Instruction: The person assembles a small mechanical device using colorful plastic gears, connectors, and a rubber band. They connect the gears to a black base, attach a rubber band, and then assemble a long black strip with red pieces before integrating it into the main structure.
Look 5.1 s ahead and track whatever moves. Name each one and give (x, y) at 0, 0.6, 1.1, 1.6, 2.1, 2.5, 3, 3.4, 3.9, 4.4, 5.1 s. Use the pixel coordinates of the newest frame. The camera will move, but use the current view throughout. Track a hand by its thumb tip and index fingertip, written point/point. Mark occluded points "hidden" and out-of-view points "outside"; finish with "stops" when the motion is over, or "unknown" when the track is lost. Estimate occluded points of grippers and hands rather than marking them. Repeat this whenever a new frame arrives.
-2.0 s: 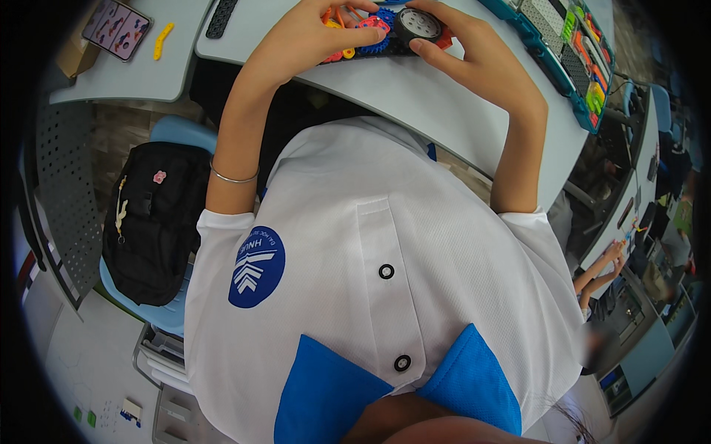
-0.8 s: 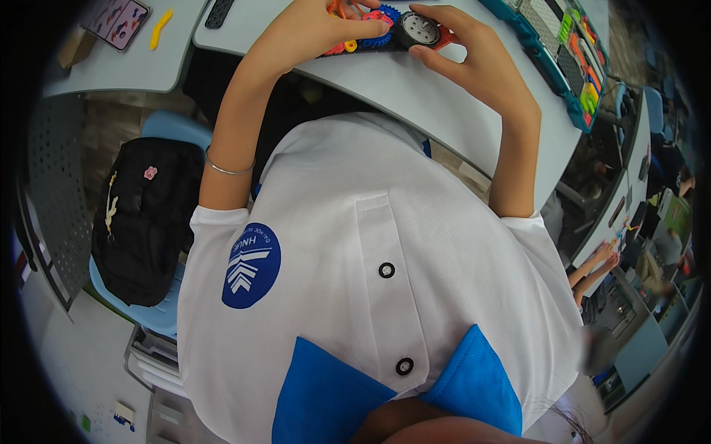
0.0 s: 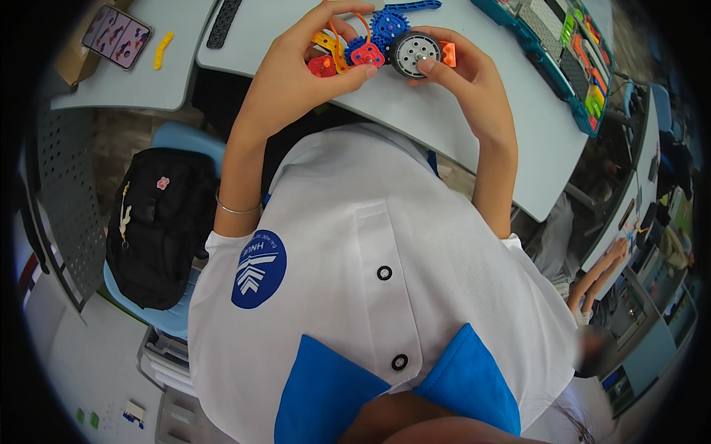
colorful gear and wheel assembly: (380, 52) (360, 68) (361, 68) (348, 33) (357, 48) (369, 55) (368, 51) (368, 50) (383, 44) (485, 30) (478, 27)
long black perforated strip: (226, 18) (226, 18) (226, 18) (226, 18) (226, 18) (226, 18) (226, 18) (236, 2) stops
left hand: (377, 72)/(372, 7) (354, 73)/(353, 37) (344, 67)/(348, 27) (295, 40)/(302, 8) (319, 61)/(318, 41) (329, 75)/(323, 50) (231, 46)/(222, 19) (235, 41)/(214, 31) (327, 87)/(319, 41) (427, 28)/outside (246, 22)/(217, 4)
right hand: (417, 64)/(411, 33) (403, 99)/(402, 34) (400, 99)/(403, 31) (396, 54)/(393, 25) (405, 49)/(402, 33) (417, 62)/(419, 42) (421, 60)/(416, 39) (424, 56)/(416, 38) (434, 67)/(432, 40) (509, 63)/(516, 44) (523, 64)/(523, 55)

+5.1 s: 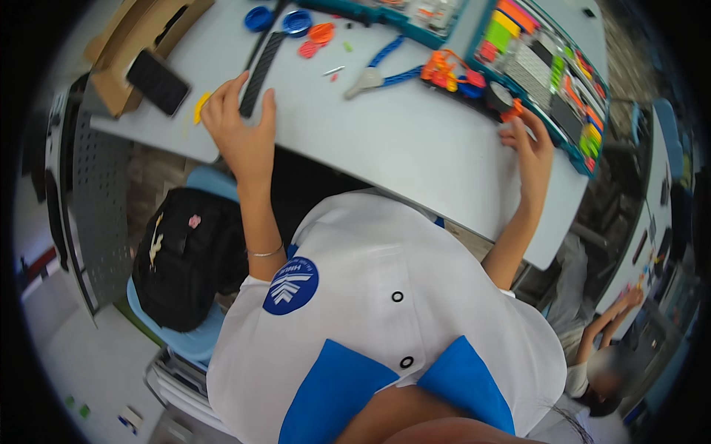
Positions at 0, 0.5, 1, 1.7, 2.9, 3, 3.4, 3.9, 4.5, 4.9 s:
long black perforated strip: (261, 72) (255, 100) (311, 101) (308, 106) (319, 106) (318, 109) (314, 110) (316, 112) (322, 104) (310, 94)
red square connector plate: (309, 49) (309, 49) (312, 44) (284, 121) (290, 128) (290, 128) (284, 127) (282, 129) (290, 124) (278, 121)
left hand: (271, 94)/(247, 75) (246, 129)/(233, 119) (286, 132)/(274, 111) (288, 133)/(279, 112) (294, 139)/(286, 123) (294, 139)/(285, 123) (286, 138)/(276, 121) (284, 140)/(273, 122) (293, 135)/(282, 117) (281, 129)/(272, 114)
right hand: (514, 118)/(516, 107) (416, 101)/(414, 90) (318, 45)/(319, 38) (299, 126)/(286, 113) (355, 67)/(352, 64) (358, 70)/(355, 67) (352, 76)/(346, 72) (352, 78)/(339, 72) (394, 195)/(376, 164) (438, 149)/(433, 117)

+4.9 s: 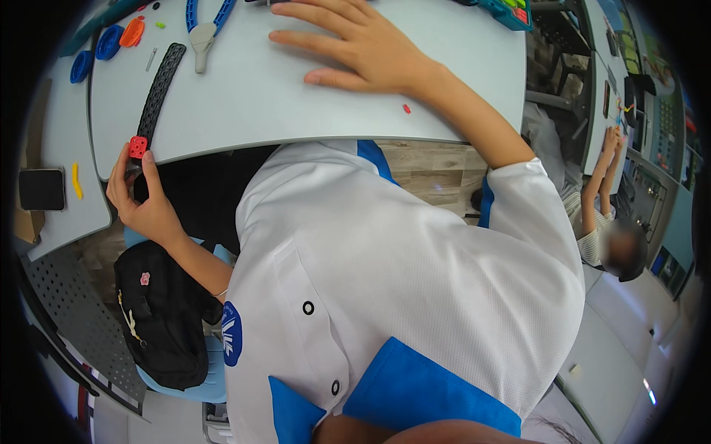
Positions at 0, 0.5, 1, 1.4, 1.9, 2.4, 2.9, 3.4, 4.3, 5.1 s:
long black perforated strip: (157, 98) (158, 102) (149, 110) (147, 136) (155, 110) (156, 100) (123, 107) (311, 65) outside outside
red square connector plate: (138, 147) (141, 150) (135, 151) (129, 171) (149, 138) (140, 153) (64, 124) (261, 53) hidden hidden
left hand: (145, 152)/(129, 145) (151, 155)/(130, 148) (144, 161)/(121, 157) (140, 175)/(121, 173) (161, 148)/(138, 140) (148, 160)/(127, 147) (60, 143)/(70, 124) (242, 57)/(257, 70) (282, 13)/outside (275, 23)/outside
right hand: (308, 66)/(281, 34) (411, 113)/(416, 96) (294, 97)/(283, 87) (138, 139)/(130, 138) (181, 110)/(168, 108) (173, 157)/(162, 154) (257, 107)/(227, 77) (315, 84)/(286, 28) outside outside

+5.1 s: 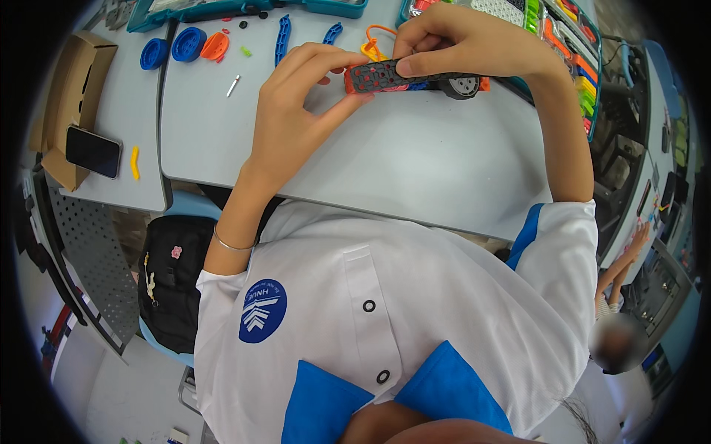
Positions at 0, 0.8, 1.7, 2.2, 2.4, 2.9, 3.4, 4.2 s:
long black perforated strip: (391, 73) (389, 76) (414, 54) (403, 53) (394, 52) (328, 147) (296, 185) (287, 169)
red square connector plate: hidden hidden hidden hidden hidden (288, 124) (262, 183) (254, 183)
left hand: (364, 96)/(364, 61) (366, 103)/(371, 61) (354, 73)/(353, 34) (351, 75)/(347, 40) (354, 72)/(349, 36) (267, 148)/(269, 115) (249, 172)/(257, 149) (246, 169)/(257, 163)
right hand: (402, 69)/(412, 80) (402, 70)/(410, 82) (371, 41)/(385, 57) (372, 40)/(386, 54) (374, 35)/(389, 59) (311, 103)/(301, 110) (253, 111)/(247, 101) (262, 147)/(250, 124)

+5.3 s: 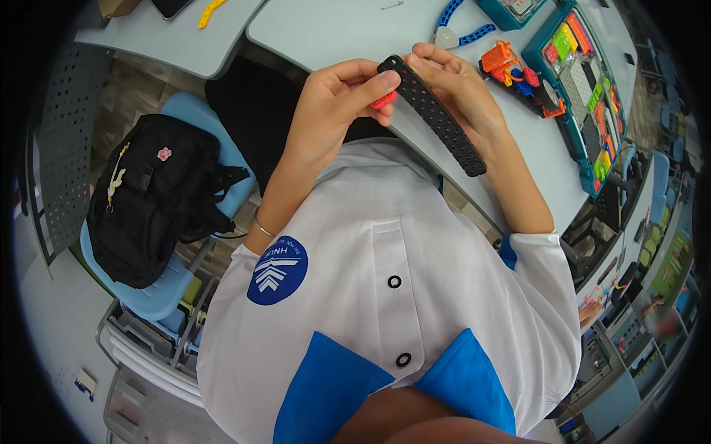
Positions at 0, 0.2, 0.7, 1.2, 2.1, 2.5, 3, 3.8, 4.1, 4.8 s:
long black perforated strip: (434, 115) (434, 111) (425, 108) (430, 119) (441, 136) (426, 86) (379, 46) (377, 45) (398, 47) (436, 51)
red square connector plate: (383, 100) (383, 95) (375, 90) (385, 96) (390, 103) (368, 81) (316, 67) (323, 60) (338, 60) (361, 62)
small red pin: hidden hidden (402, 56) hidden hidden hidden (321, 31) (329, 28) (345, 26) (366, 23)
left hand: (392, 76)/(400, 81) (392, 74)/(398, 77) (386, 66)/(390, 71) (400, 73)/(400, 84) (406, 81)/(405, 90) (378, 54)/(376, 59) (310, 36)/(315, 45) (318, 35)/(324, 45) (332, 33)/(340, 44) (354, 29)/(360, 45)
right hand: (411, 61)/(407, 52) (412, 55)/(411, 52) (413, 59)/(407, 47) (418, 71)/(409, 45) (429, 83)/outside (414, 45)/(394, 12) outside outside outside (408, 50)/(377, 35)

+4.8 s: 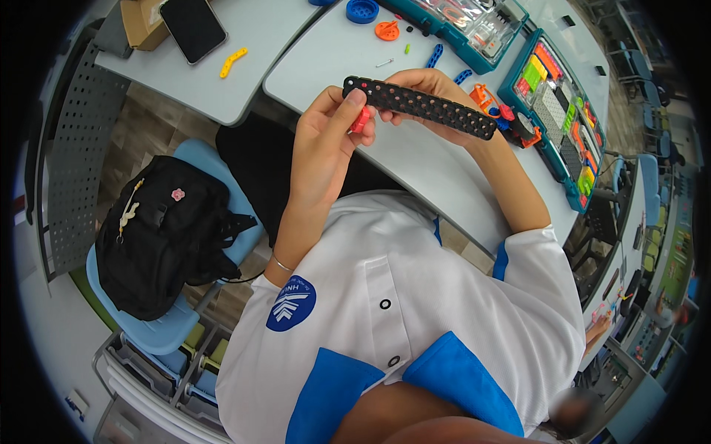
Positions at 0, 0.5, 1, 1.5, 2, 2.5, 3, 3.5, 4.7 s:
long black perforated strip: (421, 105) (421, 110) (413, 115) (388, 95) (383, 95) (406, 103) (419, 114) (426, 112) (389, 95)
red square connector plate: (361, 120) (366, 122) (354, 125) (329, 118) (325, 120) (344, 117) (355, 122) (363, 123) (330, 113)
small red pin: (363, 85) (370, 88) (355, 94) (328, 85) (323, 86) (347, 79) (359, 87) (367, 88) (331, 80)
small red pin: hidden hidden (366, 107) (340, 97) (336, 97) (358, 96) (370, 102) (377, 103) (342, 93)
left hand: (354, 92)/(359, 105) (359, 94)/(364, 105) (348, 97)/(354, 104) (318, 95)/(326, 100) (313, 94)/(322, 104) (335, 87)/(341, 100) (347, 92)/(355, 105) (358, 95)/(362, 107) (320, 85)/(328, 94)
right hand: (398, 107)/(373, 96) (400, 96)/(375, 85) (385, 94)/(371, 80) (408, 15)/(406, 11) (399, 17)/(401, 16) (385, 92)/(370, 68) (390, 96)/(382, 72) (406, 90)/(394, 72) (418, 32)/(413, 24)

